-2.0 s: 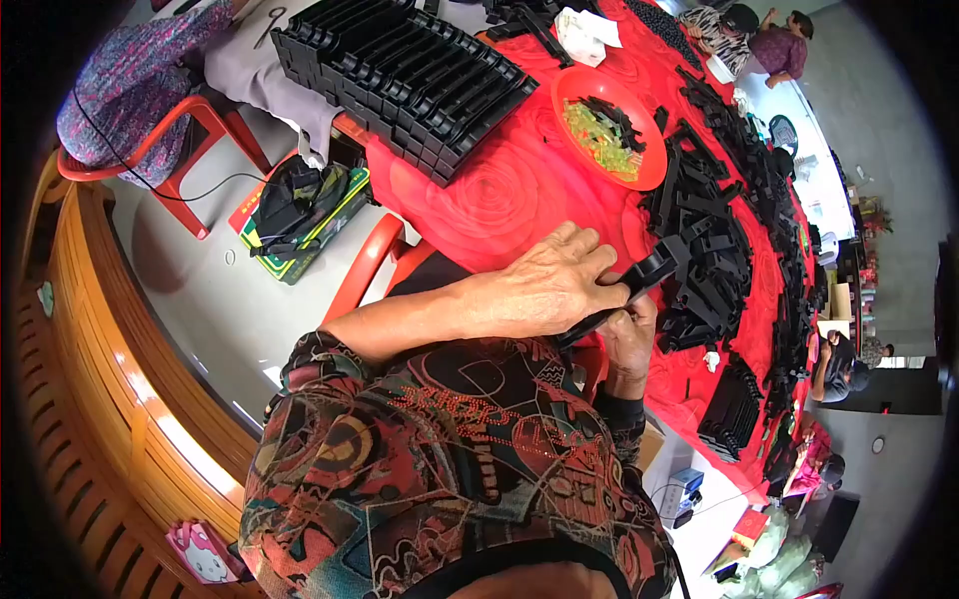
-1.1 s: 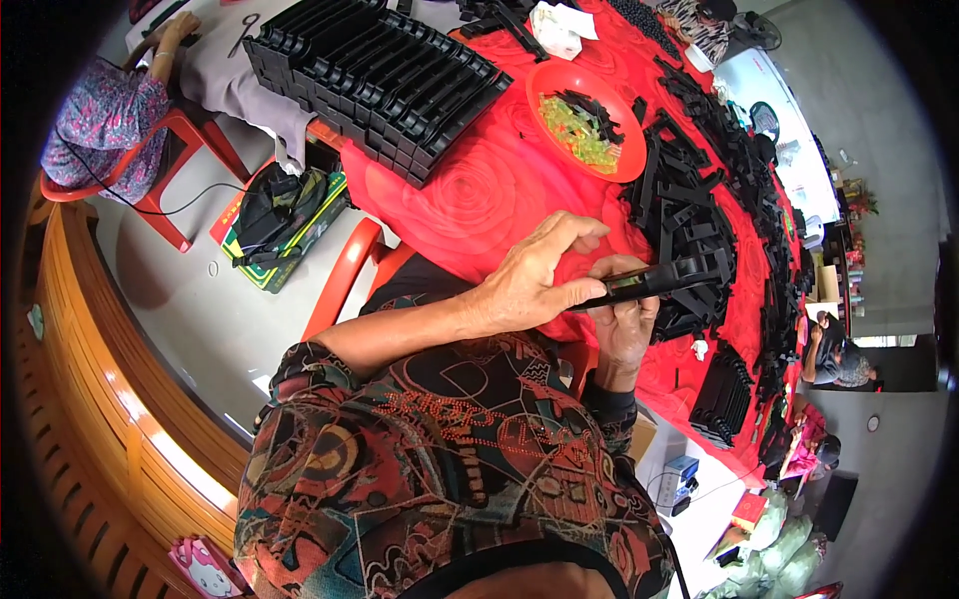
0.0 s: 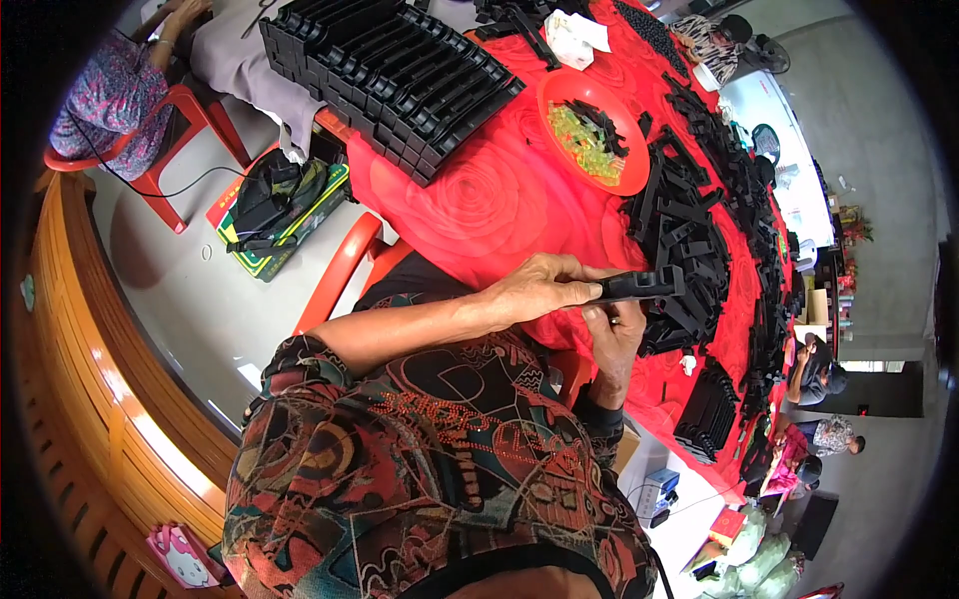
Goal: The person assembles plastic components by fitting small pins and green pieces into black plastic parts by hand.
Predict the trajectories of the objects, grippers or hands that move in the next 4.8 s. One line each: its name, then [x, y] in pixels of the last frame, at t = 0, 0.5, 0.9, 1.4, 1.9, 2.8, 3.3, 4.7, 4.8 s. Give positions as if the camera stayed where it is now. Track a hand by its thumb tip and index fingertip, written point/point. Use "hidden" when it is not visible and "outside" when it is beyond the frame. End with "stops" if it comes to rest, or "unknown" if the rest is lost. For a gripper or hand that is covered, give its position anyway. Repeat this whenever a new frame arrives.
long black plastic part: [623, 286] [618, 301] [603, 306] [601, 323] [599, 348] [590, 357] [575, 317] [492, 247] [487, 247]
left hand: [591, 291]/[589, 292] [593, 305]/[589, 308] [583, 305]/[579, 303] [584, 327]/[582, 315] [585, 351]/[594, 325] [579, 353]/[591, 334] [540, 345]/[569, 307] [470, 279]/[475, 261] [470, 276]/[466, 264]
right hand: [585, 305]/[598, 273] [639, 315]/[642, 273] [613, 304]/[628, 286] [604, 332]/[626, 313] [606, 363]/[621, 343] [591, 364]/[611, 353] [618, 307]/[613, 304] [521, 243]/[529, 233] [512, 245]/[521, 234]

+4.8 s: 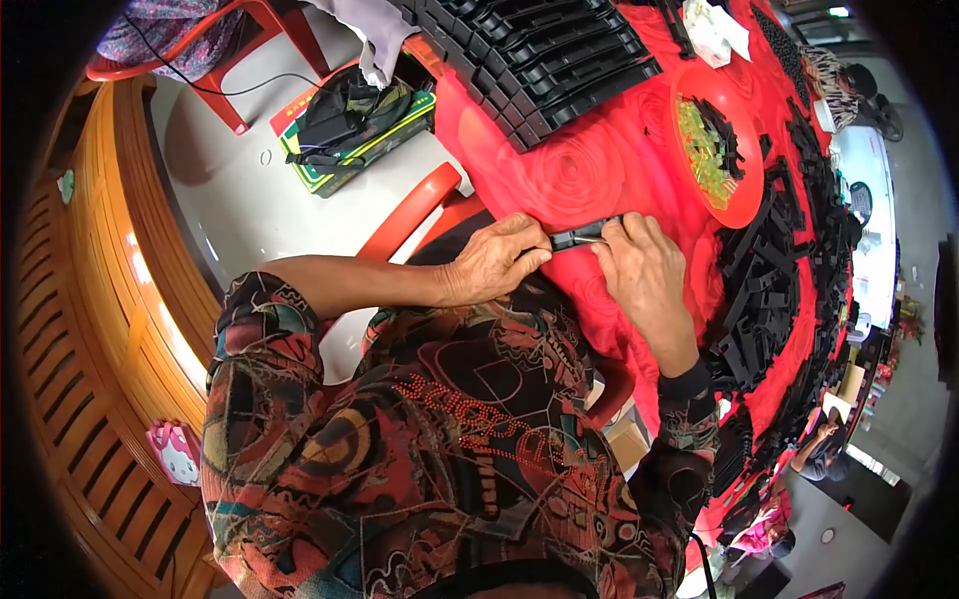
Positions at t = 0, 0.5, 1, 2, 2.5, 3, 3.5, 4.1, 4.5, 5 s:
left hand: [545, 262]/[545, 246] [564, 239]/[543, 250] [559, 249]/[538, 245] [564, 253]/[555, 251] [568, 253]/[551, 247] [568, 251]/[555, 256] [571, 251]/[552, 261] stops

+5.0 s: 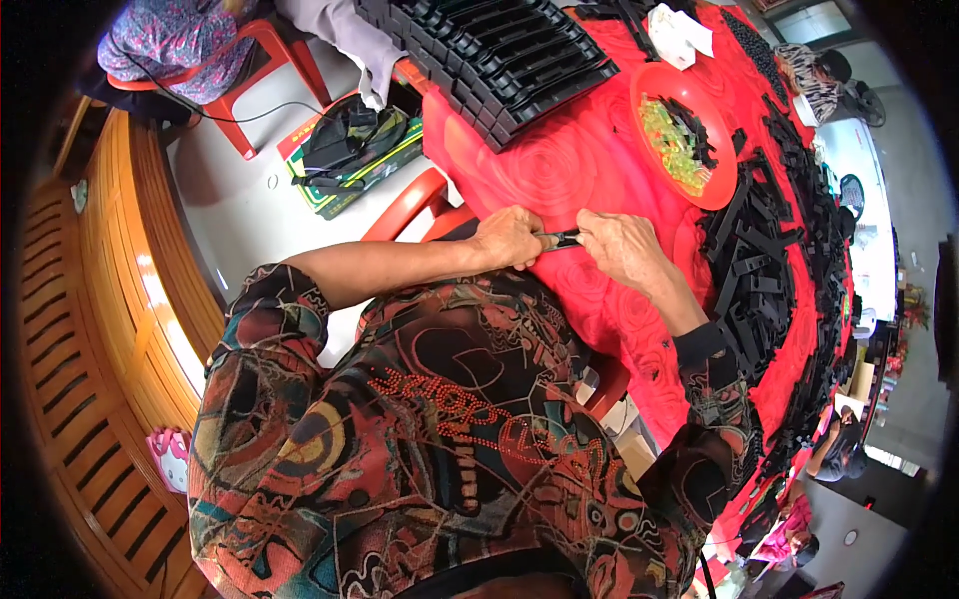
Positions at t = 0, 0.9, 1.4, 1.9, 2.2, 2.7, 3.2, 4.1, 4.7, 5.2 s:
left hand: [555, 240]/[535, 254] [544, 257]/[545, 249] [552, 255]/[541, 251] [551, 254]/[542, 253] stops
right hand: [585, 233]/[596, 229] [579, 251]/[591, 249] [582, 248]/[593, 248] [583, 245]/[594, 243] [579, 244]/[591, 243] [579, 241]/[593, 242] [579, 245]/[592, 244] [578, 251]/[589, 250] [583, 249]/[596, 245] [585, 249]/[602, 244]

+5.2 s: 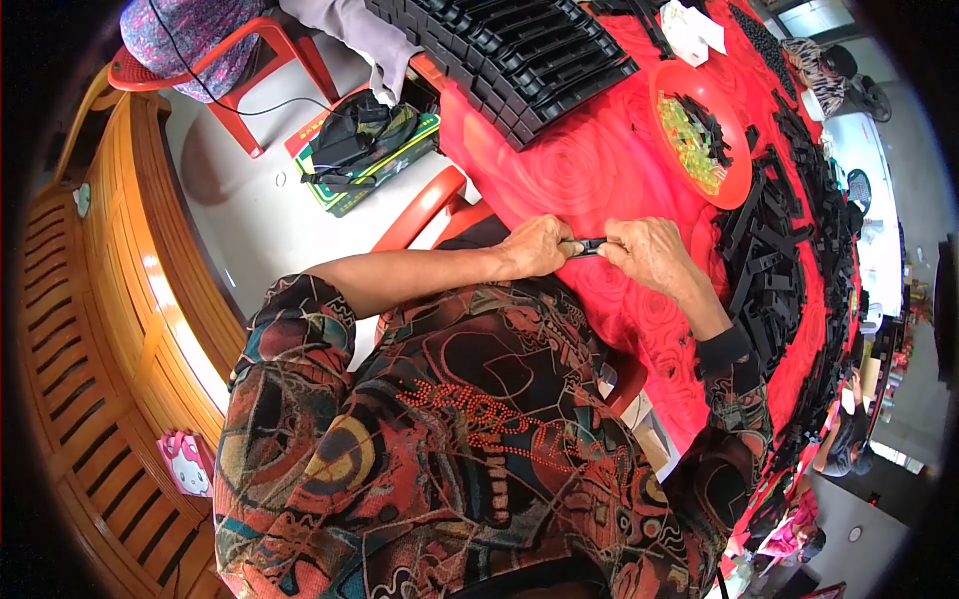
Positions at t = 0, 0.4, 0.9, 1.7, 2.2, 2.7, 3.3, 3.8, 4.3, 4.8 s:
right hand: [606, 249]/[624, 244] [603, 250]/[621, 250] [609, 244]/[624, 244] [607, 237]/[617, 232] [609, 239]/[621, 233] [604, 235]/[606, 232] [623, 241]/[637, 240] [614, 237]/[629, 236] [608, 243]/[623, 242] [610, 244]/[622, 240]

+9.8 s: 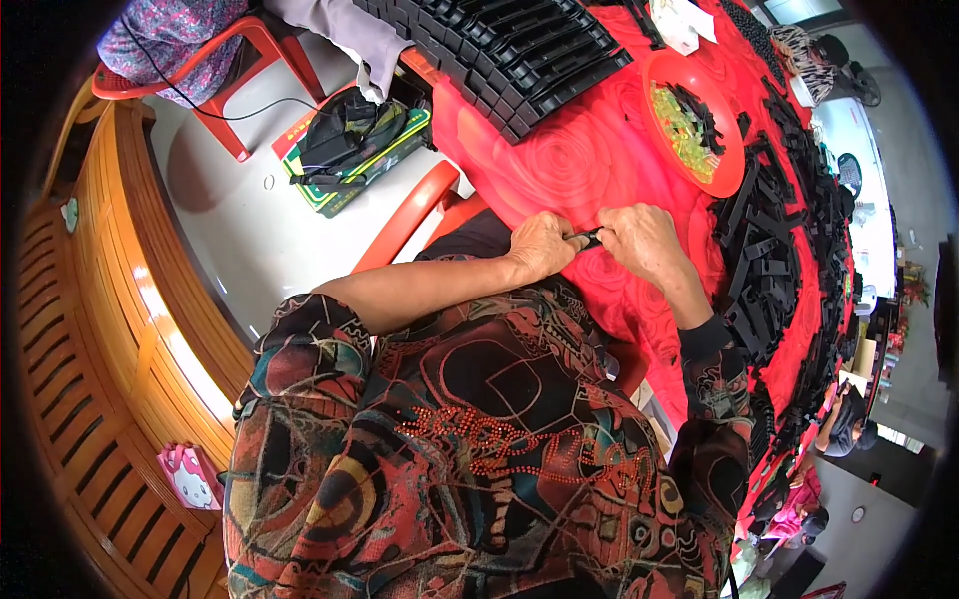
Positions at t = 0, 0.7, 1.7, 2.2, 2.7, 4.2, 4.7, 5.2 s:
long black plastic part: [589, 238] [590, 237] [591, 238] [589, 237] [594, 233] [613, 264] stops
left hand: [584, 239]/[568, 250] [583, 237]/[564, 249] [589, 238]/[569, 252] [583, 237]/[568, 251] [582, 241]/[570, 251] [598, 256]/[601, 277] stops
right hand: [603, 231]/[615, 229] [604, 235]/[612, 234] [608, 231]/[621, 231] [606, 230]/[617, 227] [640, 231]/[652, 229] [624, 292]/[628, 257] [628, 287]/[633, 256] [620, 295]/[628, 262]

